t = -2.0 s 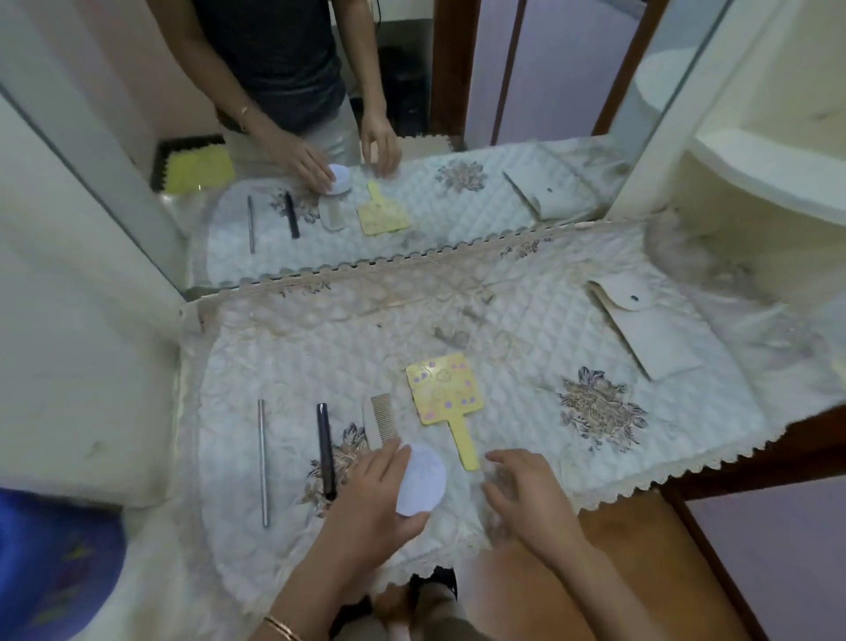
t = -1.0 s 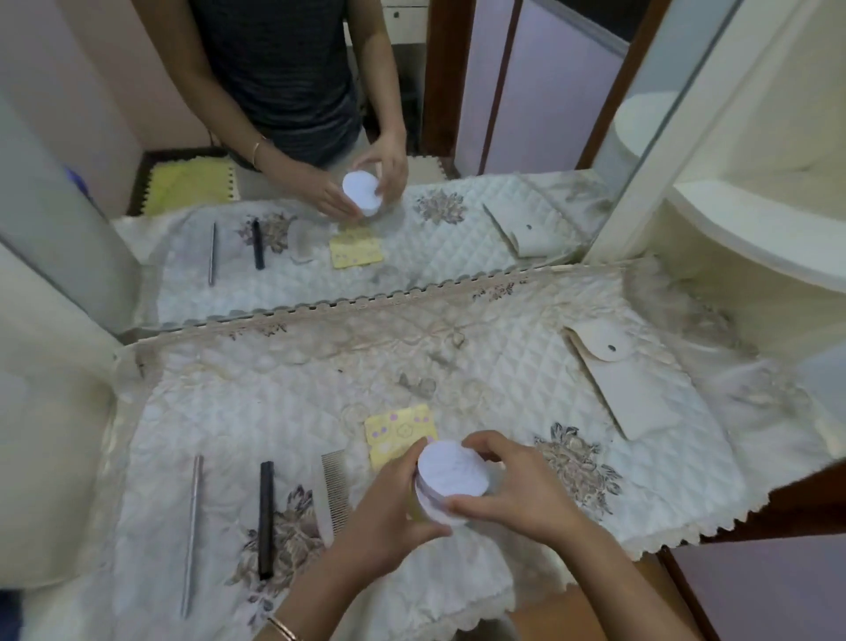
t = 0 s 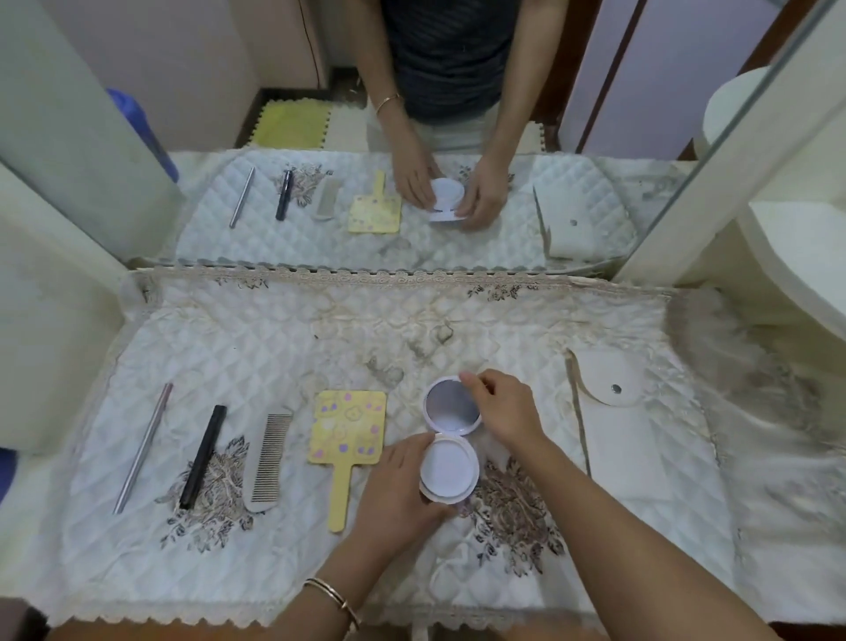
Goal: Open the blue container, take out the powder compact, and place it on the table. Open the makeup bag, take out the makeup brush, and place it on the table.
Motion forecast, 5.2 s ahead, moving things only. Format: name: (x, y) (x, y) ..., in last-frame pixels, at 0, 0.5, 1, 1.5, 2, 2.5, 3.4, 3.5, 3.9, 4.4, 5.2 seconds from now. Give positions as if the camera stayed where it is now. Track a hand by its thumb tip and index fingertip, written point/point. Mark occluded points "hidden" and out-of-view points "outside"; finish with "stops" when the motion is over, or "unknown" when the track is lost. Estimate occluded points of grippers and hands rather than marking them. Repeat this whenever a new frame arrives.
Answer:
round white powder compact: (449, 447) (452, 452) (483, 440) stops
white makeup pouch: (619, 423) (619, 423) (619, 423) (616, 428) (595, 468) (584, 519) (492, 511) (451, 488) (462, 502) (557, 510) (429, 487)
small silver makeup brush: hidden hidden hidden hidden hidden hidden (625, 404) (588, 433) (523, 467) (521, 477) (519, 494)
left hand: (468, 496)/(439, 430) (463, 500)/(440, 442) (572, 453)/(565, 412) (612, 398)/(586, 370) (579, 449)/(574, 405) (588, 495)/(580, 449) (478, 480)/(479, 447) (435, 476)/(431, 444) (445, 485)/(434, 454) (544, 484)/(552, 451) (412, 461)/(412, 433)
right hand: (463, 370)/(481, 404) (475, 402)/(478, 386) (639, 436)/(641, 413) (636, 409)/(636, 369) (664, 336)/(664, 353) (600, 434)/(600, 424) (672, 347)/(683, 336) (610, 368)/(619, 353) (525, 398)/(520, 376) (571, 445)/(570, 430) (618, 369)/(627, 372)

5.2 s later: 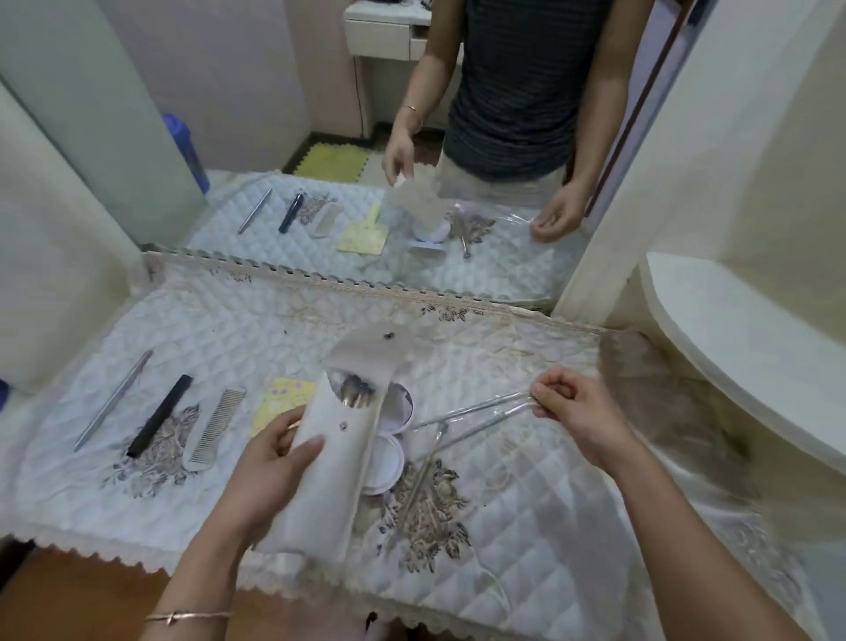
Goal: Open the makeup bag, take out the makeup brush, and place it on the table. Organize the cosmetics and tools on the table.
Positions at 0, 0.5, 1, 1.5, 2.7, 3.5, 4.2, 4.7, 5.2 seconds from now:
white makeup pouch: (330, 459) (360, 473) (443, 483) (491, 510) (516, 498) stops
small silver makeup brush: (416, 489) (416, 489) (416, 489) (416, 489) (433, 448) (417, 472) stops
thin silver makeup brush: (473, 408) (435, 492) (447, 463) (460, 429) (448, 448) (435, 475) stops
wide-tipped silver makeup brush: (486, 424) (456, 489) (462, 460) (469, 426) (463, 452) (453, 471) stops
black cosmetic pencil: (160, 416) (160, 416) (160, 416) (160, 416) (160, 416) (160, 416) (162, 411) (118, 425) (151, 407)
black pencil cap: hidden hidden hidden hidden hidden hidden hidden (239, 328) (177, 410)
left hand: (323, 435)/(326, 409) (348, 452)/(347, 426) (440, 447)/(447, 430) (487, 459)/(500, 466) (457, 492)/(447, 463) (343, 460)/(356, 448) (150, 422)/(162, 408) (121, 438)/(123, 432) (165, 414)/(159, 410)
right hand: (530, 388)/(533, 389) (442, 421)/(443, 405) (474, 416)/(458, 409) (510, 451)/(506, 456) (514, 455)/(539, 434) (465, 428)/(484, 405) (201, 433)/(211, 414) (247, 316)/(245, 311) (178, 392)/(184, 395)

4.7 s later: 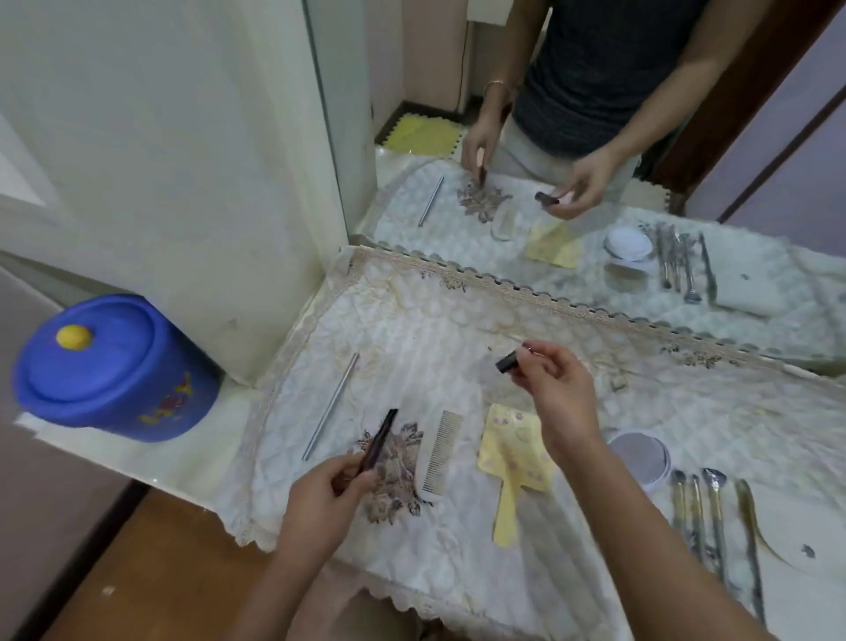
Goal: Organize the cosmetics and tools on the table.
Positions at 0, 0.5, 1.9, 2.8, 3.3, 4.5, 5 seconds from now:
round white powder compact: (640, 463) (640, 463) (640, 463) (640, 463) (640, 463) (640, 463) (629, 484)
black cosmetic pencil: (374, 449) (384, 426) (372, 445) (401, 446) stops
black pencil cap: (512, 361) (408, 432) hidden (418, 433) (418, 444) hidden (417, 447)
slim silver cosmetic pencil: (330, 406) (330, 406) (323, 446) (385, 456) (385, 456) (391, 451) (391, 451)
yellow hand mirror: (517, 455) (517, 455) (517, 455) (517, 455) (517, 455) (490, 463) (491, 476)
left hand: (375, 463)/(378, 457) (401, 436)/(386, 427) (344, 423)/(332, 424) (399, 428)/(403, 416) (397, 436)/(402, 418) (432, 483)/(433, 456) (460, 521)/(466, 474)
right hand: (518, 348)/(523, 343) (404, 410)/(411, 414) (361, 406)/(372, 400) (411, 440)/(414, 433) (417, 446)/(426, 423) (480, 490)/(485, 480) (570, 509)/(616, 480)

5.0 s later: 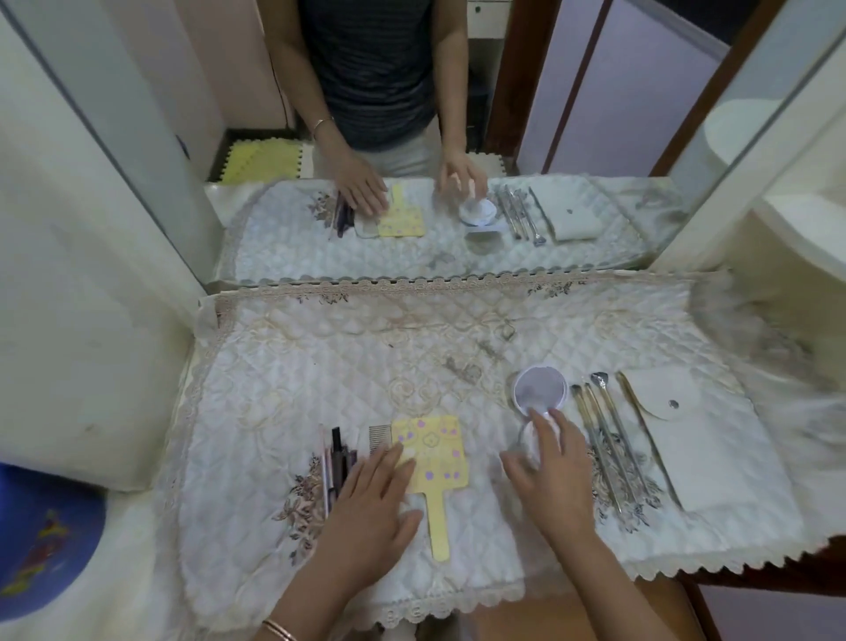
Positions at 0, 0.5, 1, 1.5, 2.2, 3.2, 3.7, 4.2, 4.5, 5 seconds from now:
round white powder compact: (541, 414) (500, 434) (489, 440) stops
small silver makeup brush: (598, 452) (598, 452) (598, 452) (597, 433) (533, 437) (526, 439) (529, 440) (526, 429) stops
thin silver makeup brush: (613, 451) (613, 451) (613, 451) (605, 415) (542, 435) (547, 469) (550, 464) (540, 435) stops
wide-tipped silver makeup brush: (624, 439) (624, 439) (624, 439) (623, 403) (562, 427) (583, 434) (590, 431) (604, 442) (615, 460) (615, 460)
left hand: (416, 516)/(408, 471) (443, 493)/(433, 475) (449, 496)/(436, 479) (558, 489)/(537, 456) (545, 505)/(534, 475) (553, 500)/(539, 476) (553, 490)/(545, 478) (571, 484)/(545, 477) (564, 510)/(542, 490) (580, 491)/(549, 466)
right hand: (504, 457)/(529, 415) (488, 476)/(513, 424) (471, 481)/(498, 429) (625, 437)/(600, 406) (563, 465)/(546, 446) (566, 502)/(548, 463) (566, 474)/(553, 454) (576, 476)/(559, 448) (574, 489)/(559, 458) (655, 444)/(677, 402)

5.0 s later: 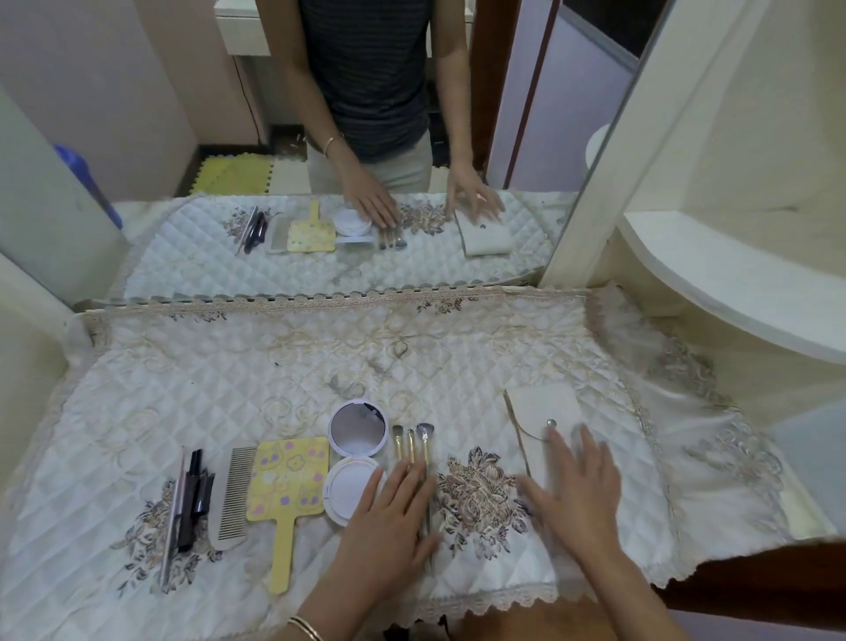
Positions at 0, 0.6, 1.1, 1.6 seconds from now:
white makeup pouch: (555, 452) (471, 479) stops
left hand: (437, 516)/(423, 488) (432, 516)/(417, 489) (431, 516)/(416, 486) (383, 517)/(362, 481)
right hand: (521, 465)/(551, 421) (443, 500)/(485, 442) (443, 500)/(484, 440) (444, 515)/(475, 451)

